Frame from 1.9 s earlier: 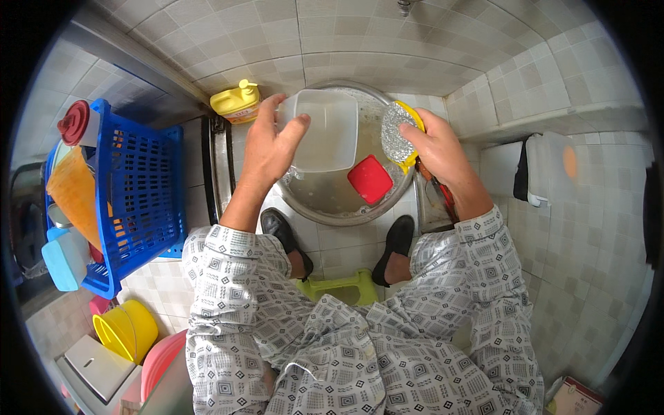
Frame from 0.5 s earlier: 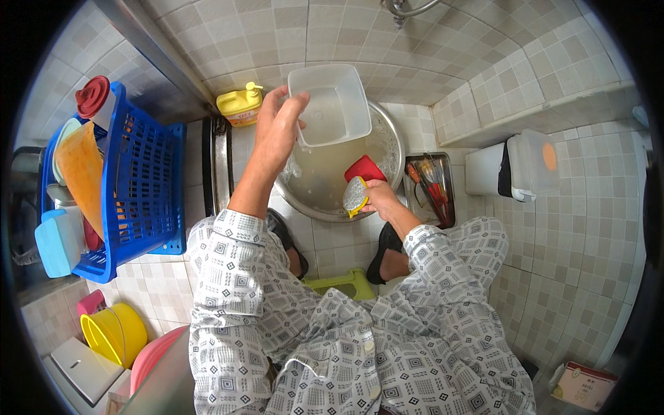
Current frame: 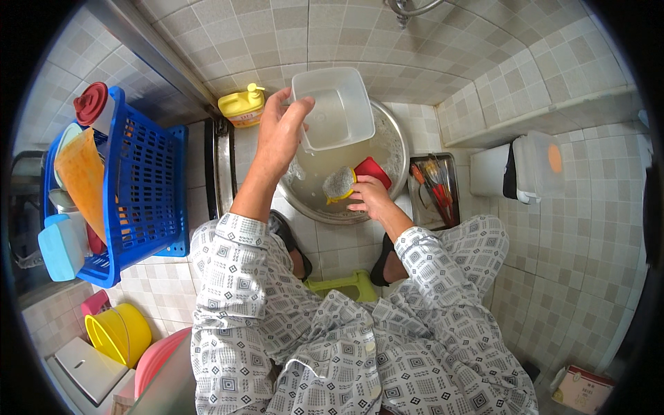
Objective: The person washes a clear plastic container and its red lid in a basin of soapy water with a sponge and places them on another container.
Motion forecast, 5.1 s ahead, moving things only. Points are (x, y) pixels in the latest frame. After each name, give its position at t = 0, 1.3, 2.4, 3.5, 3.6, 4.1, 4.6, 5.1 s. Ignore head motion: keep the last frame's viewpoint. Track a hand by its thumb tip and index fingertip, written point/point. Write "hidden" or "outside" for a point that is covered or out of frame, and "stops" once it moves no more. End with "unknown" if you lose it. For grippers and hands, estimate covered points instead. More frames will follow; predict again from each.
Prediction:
small clear plastic container: (333, 108) (396, 127) (410, 136) (542, 146) (548, 157) (539, 152) stops
yellow and silver sponge: (339, 184) (321, 167) stops
left hand: (309, 98)/(296, 93) (312, 101)/(315, 108) (306, 111)/(303, 110) (324, 149)/(317, 143) (325, 151)/(317, 143) (320, 161)/(312, 150) (321, 167)/(314, 163) (353, 189)/(350, 190)
right hand: (354, 184)/(352, 182) (428, 144)/(414, 157) (429, 141)/(418, 158) (534, 161)/(535, 161) (544, 168)/(544, 168) (548, 171)/(555, 170) (430, 154)/(433, 151) (326, 168)/(335, 156)

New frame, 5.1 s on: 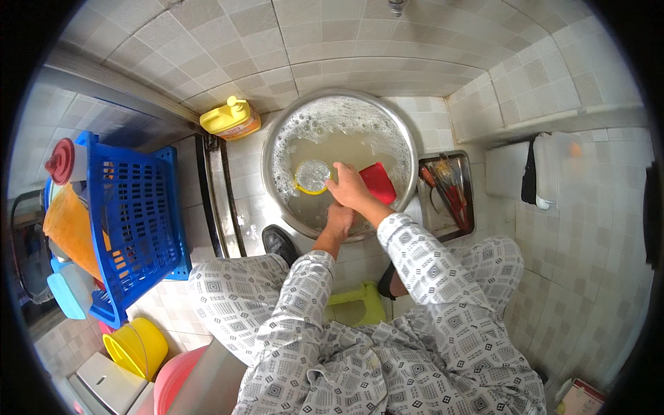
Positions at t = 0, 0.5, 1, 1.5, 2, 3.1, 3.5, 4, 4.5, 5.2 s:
red plastic lid: (378, 184) (382, 184) (357, 175) (343, 186) (333, 177) (332, 191) (335, 193) (335, 195) (339, 195) (331, 182)
yellow and silver sponge: (312, 176) (330, 169) (328, 177) (347, 167) (343, 190) (349, 196) (349, 192) (343, 178) (349, 179) (350, 182)
left hand: (359, 198)/(356, 198) (368, 202)/(370, 201) (346, 202)/(340, 184) (349, 207)/(345, 186) (324, 190)/(326, 181) (316, 190)/(318, 183) (317, 189)/(317, 182) (323, 183)/(324, 180) (324, 190)/(323, 189) (314, 182)/(314, 178)
right hand: (327, 179)/(336, 164) (337, 165)/(336, 161) (343, 188)/(338, 176) (352, 184)/(350, 174) (340, 207)/(343, 195) (345, 193)/(348, 198) (346, 191)/(348, 195) (349, 181)/(346, 181) (352, 184)/(354, 185) (343, 188)/(343, 188)

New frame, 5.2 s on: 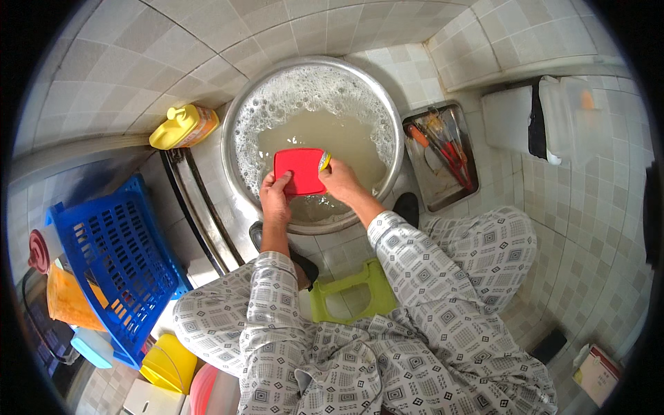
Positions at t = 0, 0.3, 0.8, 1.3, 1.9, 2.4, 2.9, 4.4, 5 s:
red plastic lid: (300, 171) (298, 169) (291, 169) (302, 164) (310, 167) (338, 175) (306, 186) (303, 174) (272, 176)
yellow and silver sponge: (325, 162) (320, 184) (325, 154) (286, 175) (289, 169) (305, 148) (304, 151) (278, 177) (291, 181)
left hand: (285, 171)/(285, 165) (285, 167)/(285, 164) (291, 185)/(279, 166) (297, 183)/(291, 164) (280, 191)/(289, 168) (297, 169)/(316, 158) (320, 183)/(317, 171) (266, 169)/(296, 158) (256, 175)/(278, 155)
right hand: (320, 169)/(321, 167) (315, 180)/(313, 180) (328, 165)/(324, 149) (280, 197)/(280, 170) (279, 198)/(280, 172) (293, 163)/(304, 144) (302, 160)/(310, 153) (273, 199)/(278, 166) (273, 208)/(290, 173)

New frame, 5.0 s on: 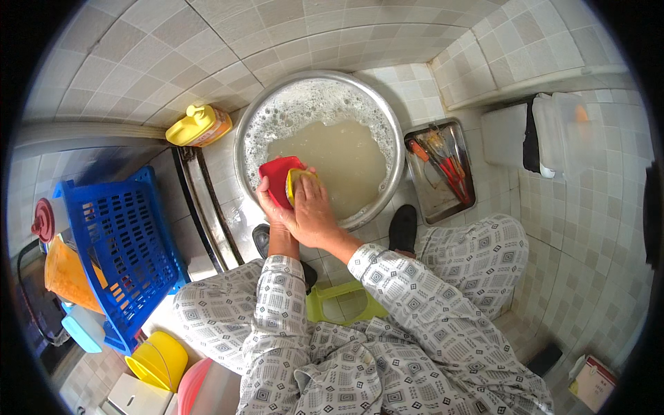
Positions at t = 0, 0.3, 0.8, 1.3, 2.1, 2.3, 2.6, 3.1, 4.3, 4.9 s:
red plastic lid: (280, 178) (300, 183) (298, 187) (289, 179) (282, 179) (279, 180) (298, 178) (318, 179) (317, 157) (333, 147)
yellow and silver sponge: (298, 185) (312, 169) (300, 193) (310, 178) (283, 194) (298, 191) (322, 169) (341, 178) hidden (334, 226)
left hand: (266, 176)/(287, 160) (293, 176)/(312, 168) (281, 174)/(309, 169) (274, 175)/(290, 161) (262, 173)/(287, 169) (260, 176)/(286, 167) (277, 172)/(297, 164) (310, 180)/(307, 179) (298, 176)/(306, 159) (253, 193)/(247, 175)
right hand: (279, 209)/(298, 177) (298, 174)/(308, 165) (298, 169)/(292, 186) (293, 189)/(310, 181) (282, 202)/(285, 196) (296, 209)/(292, 192) (326, 176)/(324, 173) (337, 181)/(339, 179) (347, 146)/(336, 147) (368, 157)/(361, 153)

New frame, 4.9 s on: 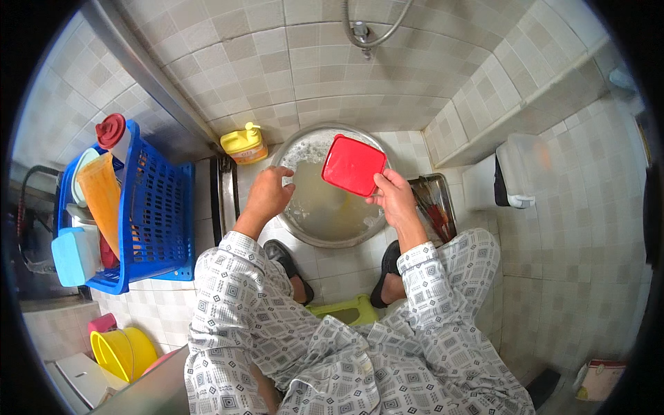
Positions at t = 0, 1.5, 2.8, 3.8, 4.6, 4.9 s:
red plastic lid: (354, 165) (350, 176) (315, 158) (387, 101) (382, 178) (370, 186)
left hand: (292, 187)/(289, 175) (291, 157)/(285, 150) (303, 164)/(302, 160) (250, 126)/(245, 124) (292, 144)/(290, 144) (347, 171)/(349, 161)
right hand: (376, 173)/(372, 173) (365, 186)/(367, 189) (359, 187)/(367, 181) (386, 124)/(376, 132) (396, 163)/(398, 171) (394, 171)/(398, 176)

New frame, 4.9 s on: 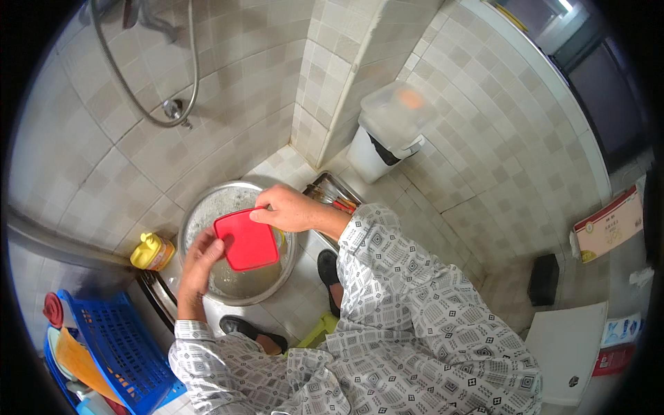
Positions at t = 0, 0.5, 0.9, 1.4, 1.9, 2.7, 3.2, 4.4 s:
small clear plastic container: (395, 108) (395, 108) (396, 106) (335, 138) (222, 248) (227, 225) (237, 222) (234, 231)
red plastic lid: (247, 239) (240, 230) (241, 228) (223, 216) (202, 213) (180, 210) (214, 210) (229, 229)
left hand: (220, 240)/(221, 228) (231, 235)/(234, 228) (230, 241)/(234, 229) (216, 231)/(220, 220) (194, 233)/(211, 221) (175, 230)/(179, 213) (213, 237)/(209, 214) (207, 245)/(221, 222)
right hand: (257, 214)/(266, 213) (363, 136)/(377, 127) (407, 118)/(414, 112) (356, 136)/(354, 138) (237, 235)/(236, 220) (241, 252)/(247, 179) (245, 249)/(250, 180) (253, 257)/(243, 185)

